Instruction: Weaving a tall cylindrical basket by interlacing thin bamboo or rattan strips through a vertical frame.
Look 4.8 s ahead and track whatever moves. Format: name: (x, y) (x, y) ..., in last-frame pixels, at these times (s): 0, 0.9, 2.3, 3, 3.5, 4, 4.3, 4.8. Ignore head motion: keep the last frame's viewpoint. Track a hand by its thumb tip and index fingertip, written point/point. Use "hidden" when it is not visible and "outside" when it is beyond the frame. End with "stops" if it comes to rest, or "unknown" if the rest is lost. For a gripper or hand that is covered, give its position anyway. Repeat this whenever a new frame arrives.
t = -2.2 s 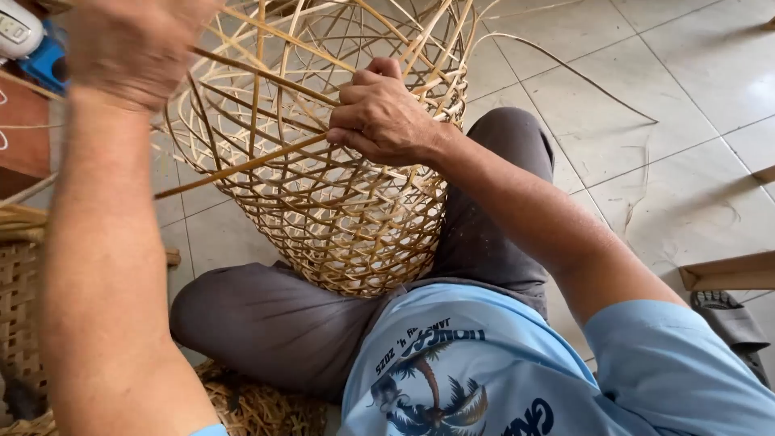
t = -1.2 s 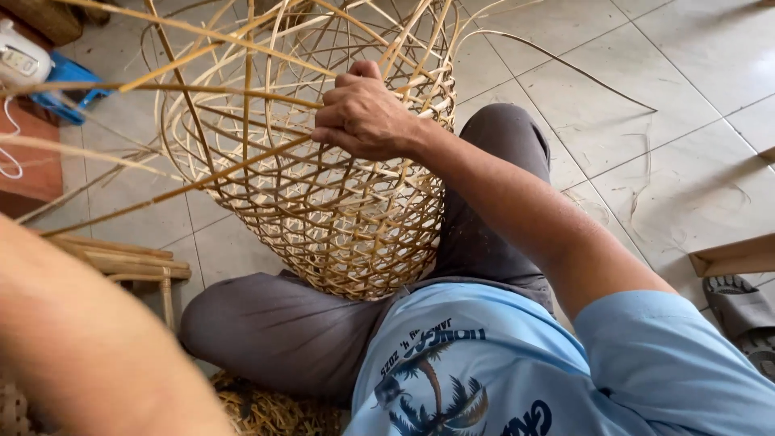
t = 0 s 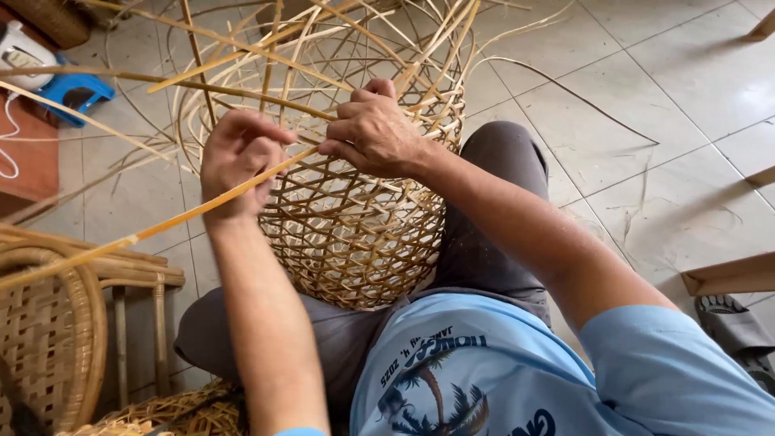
left hand: (263, 145)/(259, 126) (307, 138)/(306, 133) (298, 110)/(241, 117) (315, 221)/(311, 199) (355, 281)/(337, 255) (181, 104)/(131, 91) (321, 125)/(317, 120) (315, 123)/(309, 137)
right hand: (313, 148)/(342, 147) (321, 163)/(344, 149) (325, 147)/(348, 147) (322, 141)/(349, 141) (336, 108)/(364, 124) (349, 87)/(361, 105) (339, 110)/(375, 127) (333, 133)/(346, 143)

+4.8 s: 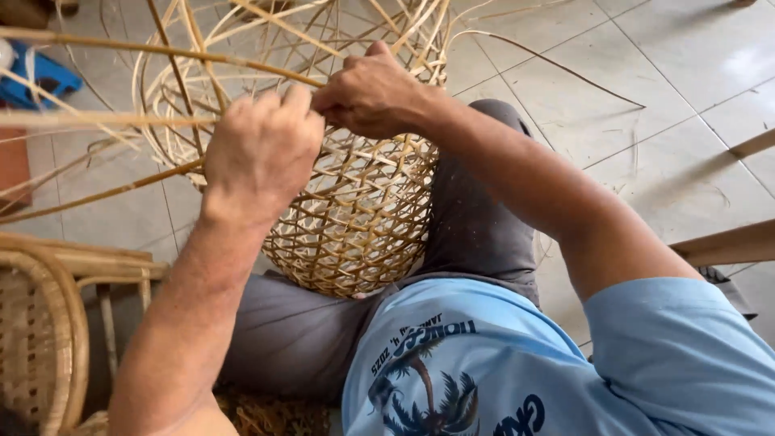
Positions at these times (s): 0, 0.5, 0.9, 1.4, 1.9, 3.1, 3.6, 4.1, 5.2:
open-weave bamboo basket: (327, 157) (323, 152) (319, 164) (316, 163) (313, 166) (318, 161) (320, 167) stops
left hand: (292, 103)/(286, 119) (286, 121)/(249, 129) (297, 143)/(268, 122) (286, 154)/(283, 121) (282, 149)/(278, 129) (286, 158)/(296, 135) (290, 152)/(298, 134) (297, 155)/(303, 148) (305, 153)/(300, 124)
right hand: (312, 114)/(327, 124) (300, 125)/(330, 126) (299, 134)/(327, 130) (299, 133)/(325, 129) (299, 135)/(322, 126) (296, 162)/(333, 125) (302, 149)/(342, 128) (307, 159)/(338, 121) (319, 169)/(319, 110)

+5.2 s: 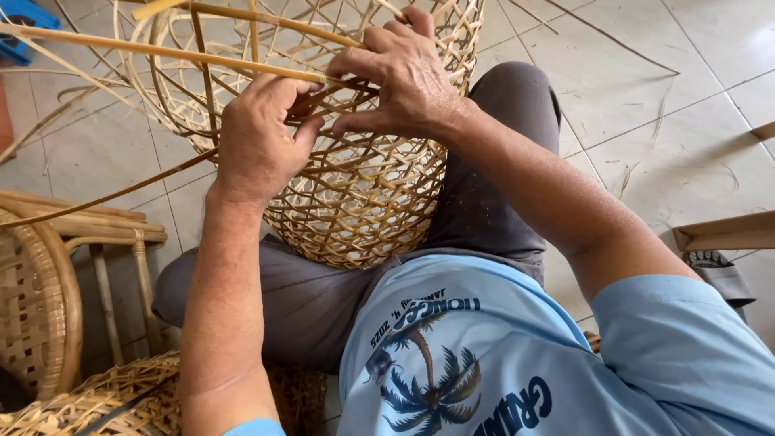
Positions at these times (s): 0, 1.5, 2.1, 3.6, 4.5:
open-weave bamboo basket: (337, 133) (343, 135) (332, 144) (324, 124) (337, 120)
left hand: (317, 120)/(315, 87) (331, 117)/(332, 81) (317, 113)/(327, 97) (336, 73)/(320, 108) (324, 90)/(310, 113)
right hand: (331, 138)/(335, 74) (335, 115)/(346, 79) (345, 122)/(359, 70) (300, 74)/(323, 67) (290, 145)/(311, 122)

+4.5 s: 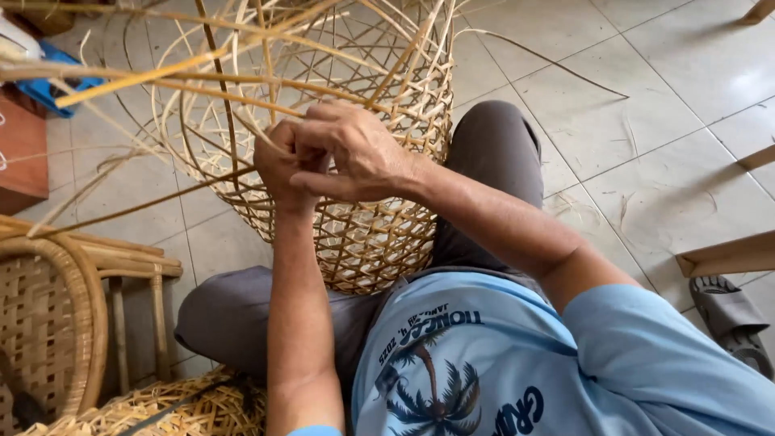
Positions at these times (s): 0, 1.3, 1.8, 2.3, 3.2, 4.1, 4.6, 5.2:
open-weave bamboo basket: (333, 157) (350, 149) (326, 153) (324, 156) stops
left hand: (322, 131)/(309, 151) (320, 126)/(303, 146) (313, 110)/(288, 121) (293, 136)/(294, 99) (302, 138)/(296, 111) (300, 128)/(299, 122) (299, 124)/(295, 118) (303, 134)/(294, 129)
right hand: (290, 182)/(308, 160) (211, 401)/(143, 390) unknown

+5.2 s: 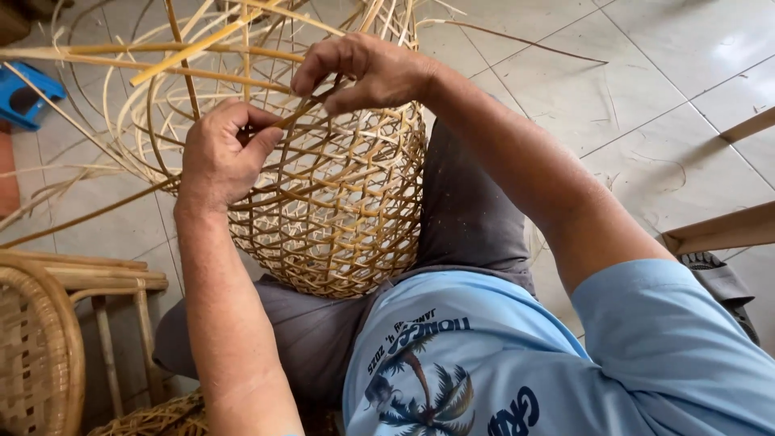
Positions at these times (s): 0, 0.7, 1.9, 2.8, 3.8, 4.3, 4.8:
left hand: (286, 133)/(276, 129) (286, 135)/(271, 134) (280, 133)/(272, 128) (298, 130)/(287, 88) (292, 122)/(290, 86) (286, 129)/(291, 98) (285, 132)/(270, 73)
right hand: (332, 117)/(301, 94) (334, 105)/(286, 103) (320, 119)/(296, 122) (337, 125)/(310, 99) (363, 182)/(370, 118) (335, 135)/(295, 131) (307, 119)/(288, 116)

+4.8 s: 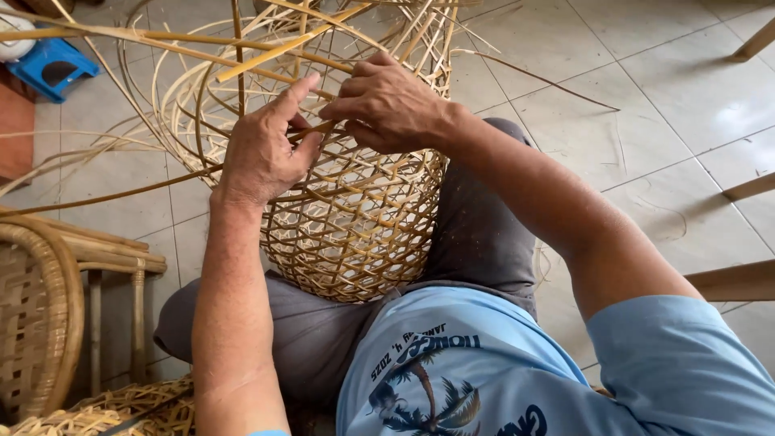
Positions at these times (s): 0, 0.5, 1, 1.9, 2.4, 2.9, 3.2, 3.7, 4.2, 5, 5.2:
open-weave bamboo basket: (333, 170) (340, 169) (338, 166) (346, 160) (344, 159) (350, 161) (344, 160) (352, 149) (362, 152) (344, 164) (347, 163)
left hand: (320, 133)/(316, 77) (304, 130)/(291, 111) (233, 141)/(230, 121) (292, 41)/(314, 11) (270, 115)/(236, 111) (262, 98)/(254, 128) (350, 242)/(325, 198) (253, 228)/(207, 186) (329, 100)/(304, 120) (326, 81)/(304, 63) (340, 133)/(319, 117)
right hand: (342, 123)/(325, 118) (321, 126)/(354, 125) (319, 136)/(350, 127) (324, 126)/(358, 124) (324, 132)/(348, 127) (327, 139)/(351, 129) (323, 123)/(356, 120) (353, 78)/(378, 94) (353, 87)/(359, 102) (319, 113)/(363, 124) (317, 112)/(362, 126)

